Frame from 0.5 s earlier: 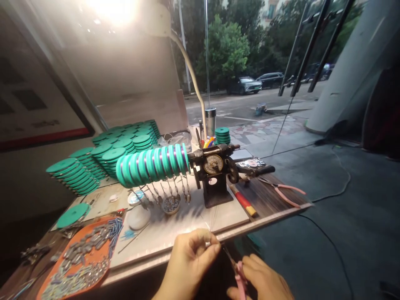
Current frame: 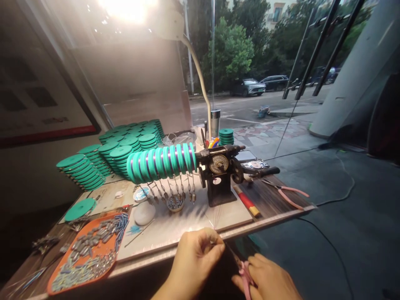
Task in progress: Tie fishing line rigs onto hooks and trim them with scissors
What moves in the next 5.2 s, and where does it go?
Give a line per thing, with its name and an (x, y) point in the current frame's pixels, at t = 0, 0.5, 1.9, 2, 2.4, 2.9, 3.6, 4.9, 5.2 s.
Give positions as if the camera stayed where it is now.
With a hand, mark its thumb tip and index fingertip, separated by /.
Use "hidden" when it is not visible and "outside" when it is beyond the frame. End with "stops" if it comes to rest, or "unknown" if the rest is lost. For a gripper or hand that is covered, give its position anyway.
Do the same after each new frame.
pink-handled scissors: (242, 271) (261, 247) (243, 277) (242, 277) (240, 276) (240, 275) (235, 271) (257, 242) (301, 271)
thin pink fishing line: (219, 242) (225, 251) (234, 243) (234, 242) (228, 245) (226, 243) (218, 243) (228, 240) (226, 245)
left hand: (223, 244)/(223, 253) (221, 251)/(224, 249) (220, 230)/(228, 239) (221, 230)/(229, 237) (216, 231)/(222, 240) (216, 230)/(220, 240) (222, 244)/(219, 253) (223, 246)/(228, 255) (216, 234)/(220, 246)
right hand: (240, 273)/(246, 281) (225, 251)/(222, 264) (235, 260)/(231, 268) (234, 259)/(231, 266) (236, 257)/(232, 264) (236, 258)/(233, 265) (233, 279)/(237, 282) (229, 239)/(230, 253) (256, 246)/(248, 248)

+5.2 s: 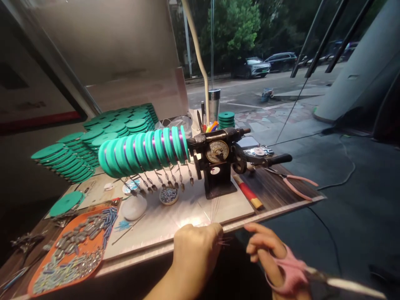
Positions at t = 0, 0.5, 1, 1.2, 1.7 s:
pink-handled scissors: (308, 273) (237, 280) (236, 277) (235, 277) (232, 276)
thin pink fishing line: (222, 242) (226, 243) (230, 242) (230, 242) (223, 242)
left hand: (211, 230)/(215, 242) (212, 226)/(220, 238) (218, 223)/(223, 234) (218, 224)/(223, 233) (210, 229)/(216, 239)
right hand: (255, 245)/(246, 245) (232, 258)/(220, 257) (235, 253)/(222, 247) (237, 255)/(223, 248) (235, 253)/(224, 250)

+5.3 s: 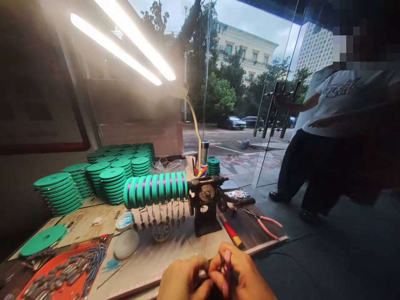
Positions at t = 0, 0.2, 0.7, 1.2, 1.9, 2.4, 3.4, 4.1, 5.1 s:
pink-handled scissors: (226, 268) (234, 259) (233, 266) (238, 267) outside outside outside outside hidden
thin pink fishing line: (208, 273) (212, 272) (214, 270) (214, 272) (218, 284) (221, 281) (216, 284) (214, 284) (210, 273)
left hand: (210, 280)/(215, 282) (212, 282)/(213, 276) (214, 273)/(213, 282) (214, 272)/(209, 272) (205, 269)/(209, 282) (208, 265)/(216, 274) (208, 262)/(211, 277) (198, 270)/(203, 280) (212, 272)/(208, 283)
right hand: (212, 271)/(216, 284) (213, 269)/(218, 279) (215, 268)/(221, 282) (218, 268)/(228, 285) (246, 281)/(241, 291) (228, 297)/outside (226, 296)/outside (226, 297)/outside unknown

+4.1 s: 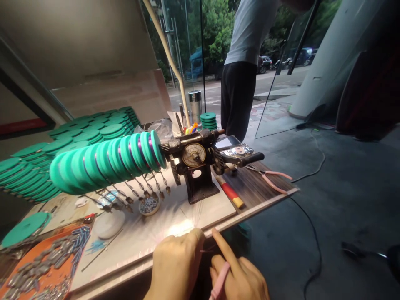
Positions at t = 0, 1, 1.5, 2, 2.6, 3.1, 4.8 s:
pink-handled scissors: (218, 285) hidden hidden (241, 265) (237, 251) (236, 239) hidden
thin pink fishing line: (207, 252) (195, 258) (192, 259) (203, 258) (197, 254) (203, 253) hidden
left hand: (189, 241)/(194, 250) (197, 260)/(194, 268) (195, 265)/(193, 270) (197, 263)/(198, 252) (192, 264)/(197, 227) (198, 266)/(203, 245) unknown

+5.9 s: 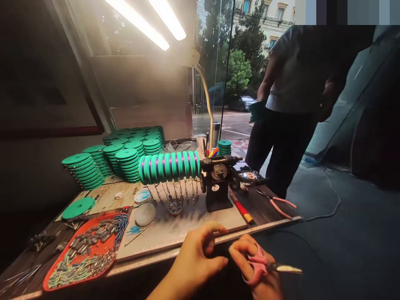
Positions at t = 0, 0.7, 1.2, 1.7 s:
pink-handled scissors: (269, 266) (267, 264) (283, 285) (235, 280)
left hand: (223, 260)/(226, 234) (219, 241)/(221, 251) (218, 233)/(224, 243) (219, 232)/(225, 239)
right hand: (230, 246)/(230, 256) (238, 242)/(237, 249) (243, 255)/(241, 264) (235, 259)/(223, 258)

